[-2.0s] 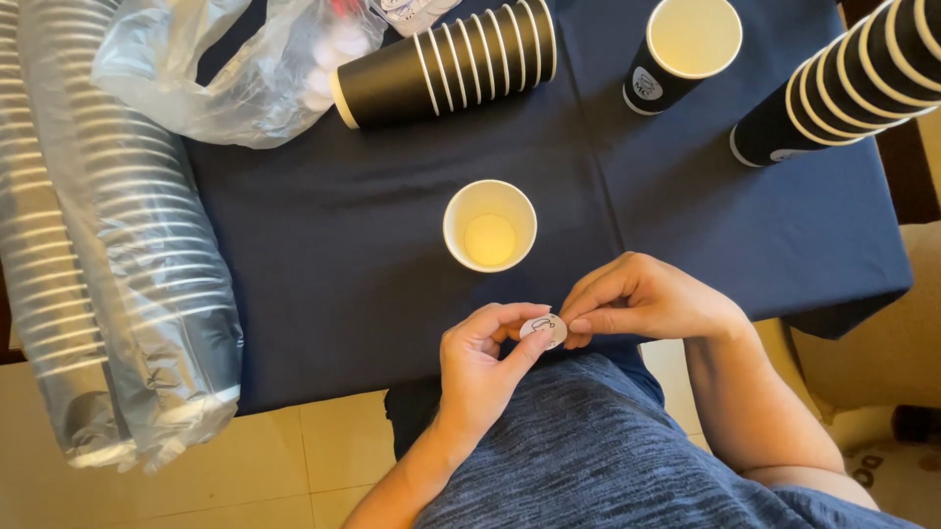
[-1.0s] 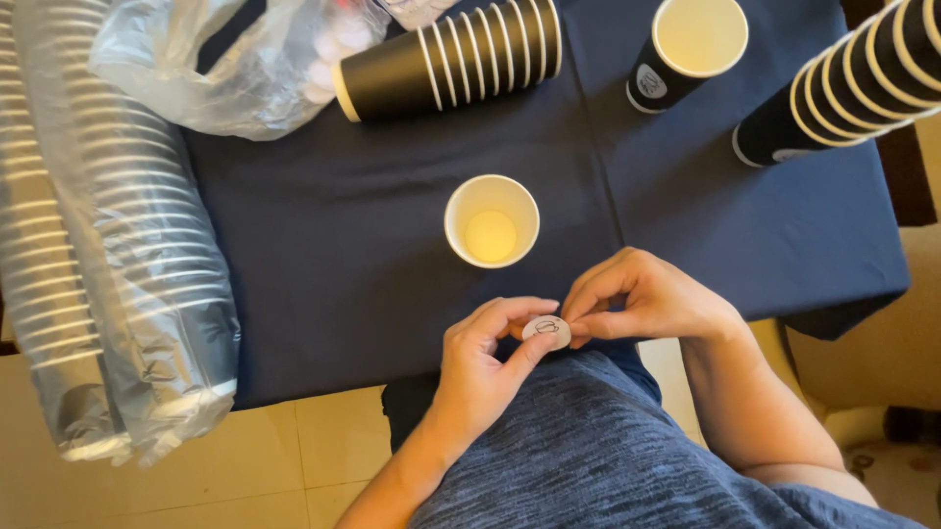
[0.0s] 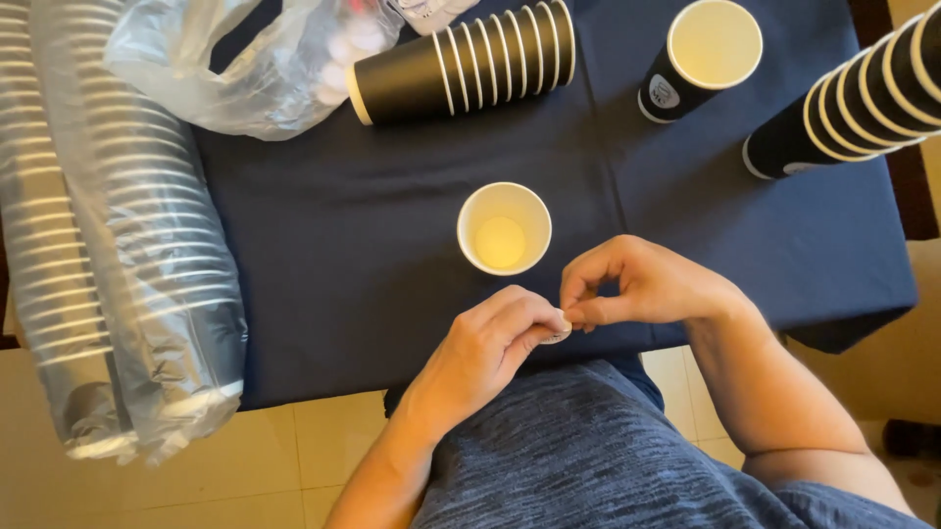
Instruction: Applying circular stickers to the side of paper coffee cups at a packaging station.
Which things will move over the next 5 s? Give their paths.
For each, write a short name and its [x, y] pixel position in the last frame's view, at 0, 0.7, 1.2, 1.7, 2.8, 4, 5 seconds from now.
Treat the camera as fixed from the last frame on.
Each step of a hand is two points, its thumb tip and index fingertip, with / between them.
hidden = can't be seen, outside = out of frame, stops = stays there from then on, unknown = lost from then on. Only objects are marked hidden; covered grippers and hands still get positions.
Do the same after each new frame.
black paper cup: [503, 232] [503, 232] [503, 232] [503, 232] [503, 232] [519, 256] [527, 260]
round white logo sticker: [557, 332] [551, 340] [552, 356] [555, 338] [549, 317] [582, 289] [556, 283]
round white backing paper: hidden [572, 200] outside hidden hidden hidden hidden
left hand: [558, 329]/[565, 329] [542, 348]/[544, 344] [528, 354]/[545, 359] [497, 350]/[544, 340] [476, 316]/[486, 267] [534, 276]/[521, 222] [510, 256]/[471, 199]
right hand: [564, 321]/[572, 327] [592, 188]/[598, 197] outside outside [569, 309]/[575, 309] [596, 283]/[598, 291] [571, 277]/[575, 280]

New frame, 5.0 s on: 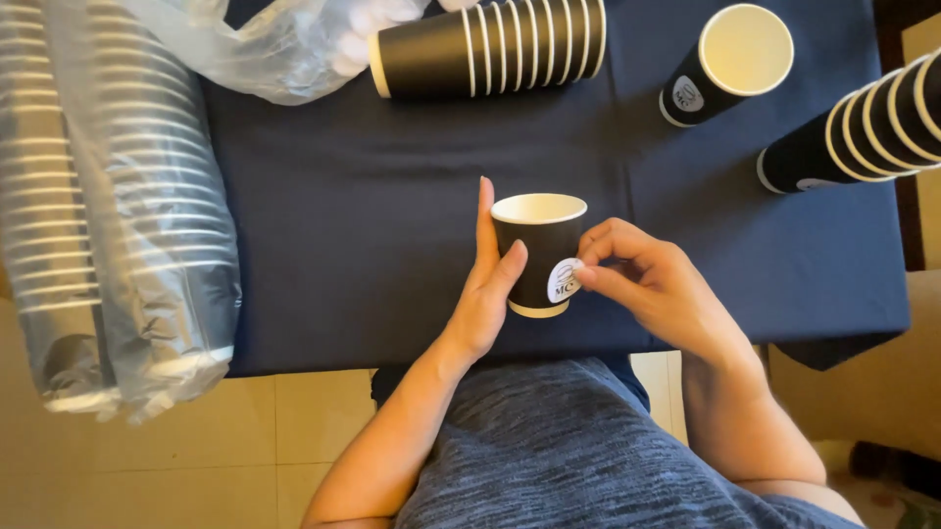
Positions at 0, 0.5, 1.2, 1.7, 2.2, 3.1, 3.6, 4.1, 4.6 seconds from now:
black paper cup: [538, 253] [539, 249] [548, 247] [547, 249] [541, 251] [545, 254] [553, 272] [562, 274] [564, 268]
left hand: [523, 247]/[486, 186] [519, 249]/[485, 186] [535, 263]/[496, 185] [558, 274]/[493, 186] [558, 268]/[490, 189] [553, 263]/[502, 194] [527, 254]/[525, 208] [530, 253]/[534, 213] [536, 261]/[526, 214]
right hand: [580, 274]/[584, 278] [568, 269]/[574, 271] [573, 266]/[579, 269] [571, 266]/[578, 273] [565, 270]/[572, 276] [558, 266]/[584, 268] [545, 306]/[566, 218] [570, 321]/[576, 221] [542, 293]/[577, 236]

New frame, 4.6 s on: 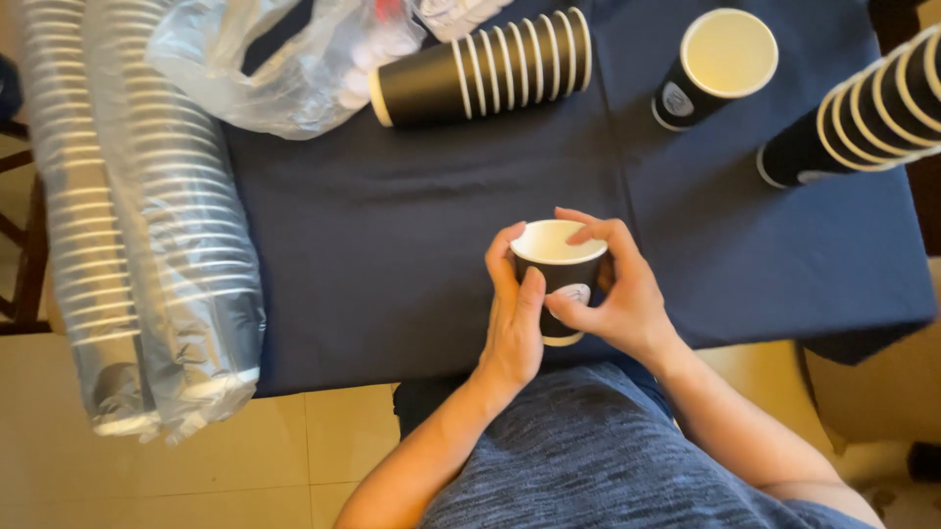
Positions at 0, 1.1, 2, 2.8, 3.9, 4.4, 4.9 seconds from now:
black paper cup: [560, 278] [559, 287] outside [720, 39] stops
round white logo sticker: [570, 298] [564, 319] hidden hidden hidden hidden hidden
black paper cup: [421, 88] [421, 88] [421, 88] [421, 88] [382, 171] [408, 240] [498, 210]
short stack of plain black cups: [494, 69] [494, 69] [494, 69] [494, 69] [487, 120] [479, 102] [457, 68]
left hand: [532, 272]/[522, 228] [528, 289]/[521, 232] [485, 279]/[457, 224] [418, 134]/[409, 60] [400, 204]/[384, 149] [395, 260]/[456, 195] [500, 233]/[443, 178]
right hand: [542, 303]/[573, 246] [563, 309]/[552, 259] [707, 16]/outside [480, 127]/[462, 24] [482, 174]/[445, 94] [472, 157]/[435, 62] [514, 278]/[543, 181]

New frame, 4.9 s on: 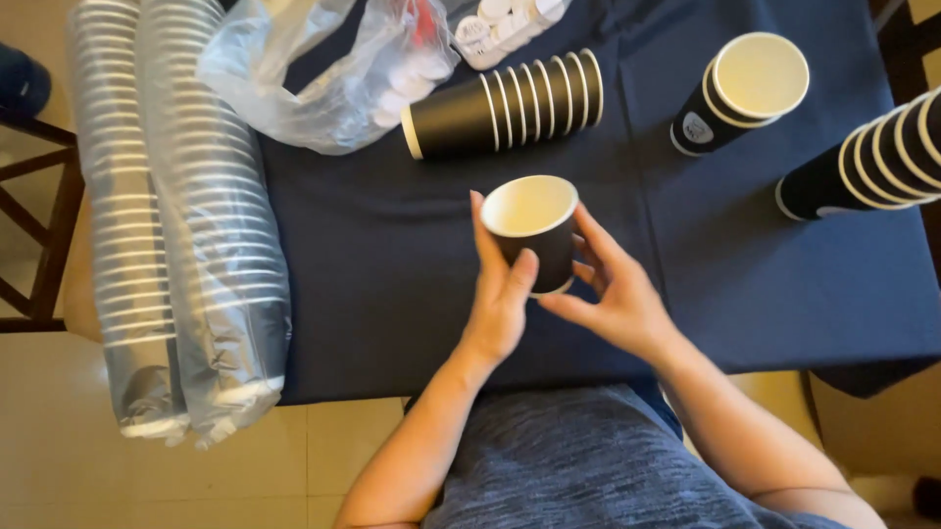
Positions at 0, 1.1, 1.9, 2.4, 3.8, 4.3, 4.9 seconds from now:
black paper cup: [534, 232] [536, 264] [535, 265] [538, 262] [540, 221] stops
round white logo sticker: hidden hidden hidden [503, 44] [569, 323] [566, 326] [572, 331]
left hand: [532, 253]/[477, 198] [551, 311]/[533, 231] [546, 311]/[536, 231] [548, 309]/[532, 228] [573, 322]/[573, 297] [576, 328]/[570, 301] [570, 324]/[576, 307]
right hand: [542, 297]/[574, 206] [556, 80]/[536, 48] [489, 33]/[481, 38] [519, 44]/[508, 38] [579, 335]/[581, 270] [585, 332]/[586, 267] [592, 335]/[591, 268]

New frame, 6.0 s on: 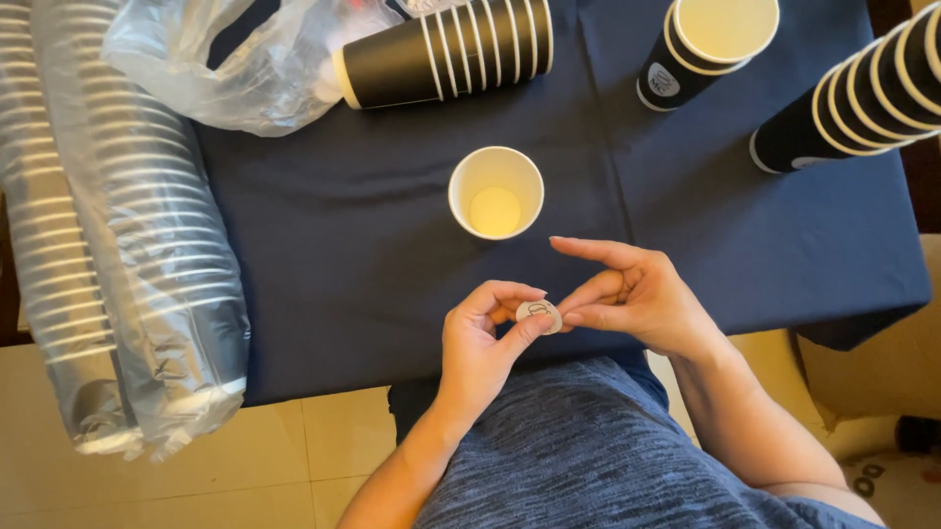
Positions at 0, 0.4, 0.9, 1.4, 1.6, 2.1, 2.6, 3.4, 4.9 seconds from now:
left hand: [559, 318]/[545, 291] [561, 317]/[547, 292] [560, 319]/[548, 293] [561, 318]/[547, 293] [562, 317]/[549, 293] [560, 316]/[547, 292] [560, 315]/[547, 293] [559, 315]/[547, 292] [564, 316]/[566, 313]
right hand: [568, 324]/[555, 242] [568, 325]/[555, 244] [568, 326]/[554, 244] [567, 326]/[552, 241] [566, 324]/[552, 243] [566, 326]/[556, 241] [571, 327]/[559, 234] [572, 321]/[558, 226] [567, 316]/[542, 222]

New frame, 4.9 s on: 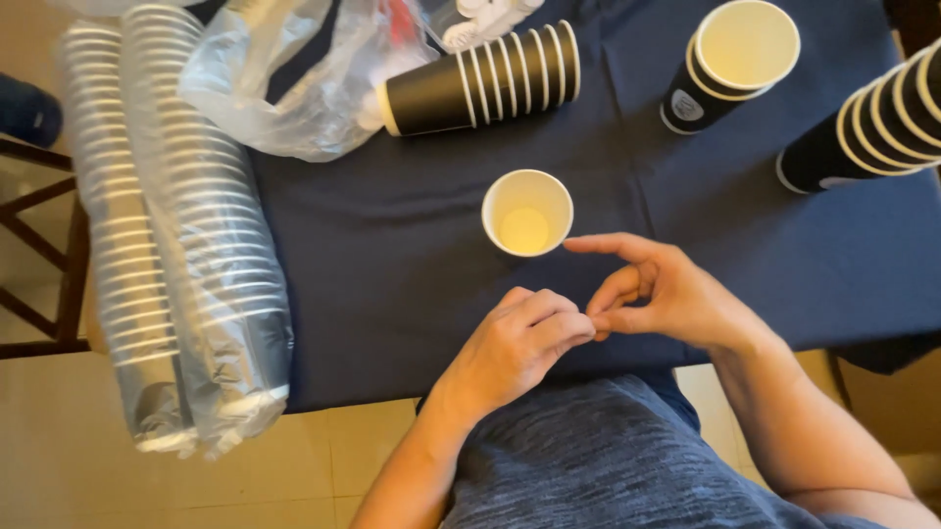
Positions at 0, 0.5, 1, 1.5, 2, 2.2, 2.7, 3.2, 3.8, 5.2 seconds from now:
black paper cup: [526, 216] [526, 216] [526, 216] [526, 216] [526, 216] [526, 216] [526, 216] [523, 219] [523, 215] [548, 235]
round white logo sticker: hidden [568, 321] [549, 324] [548, 321] [543, 308] [552, 309] [553, 311] [578, 303] [605, 255] [561, 259]
round white backing paper: hidden [594, 238] [450, 13] hidden hidden hidden hidden hidden hidden hidden
left hand: [593, 328]/[595, 325] [563, 320]/[559, 319] [530, 333]/[540, 322] [491, 327]/[541, 323] [480, 287]/[541, 303] [489, 283]/[551, 303] [497, 288]/[558, 302] [538, 275]/[467, 172] [546, 237]/[527, 190] [530, 237]/[497, 187]
right hand: [596, 329]/[570, 239] [617, 234]/[603, 156] [468, 15]/outside [432, 43]/[418, 47] [558, 268]/[573, 269] [577, 310]/[589, 304] [573, 309]/[601, 314] [597, 303]/[602, 303] [622, 259]/[627, 267] [581, 259]/[585, 258]

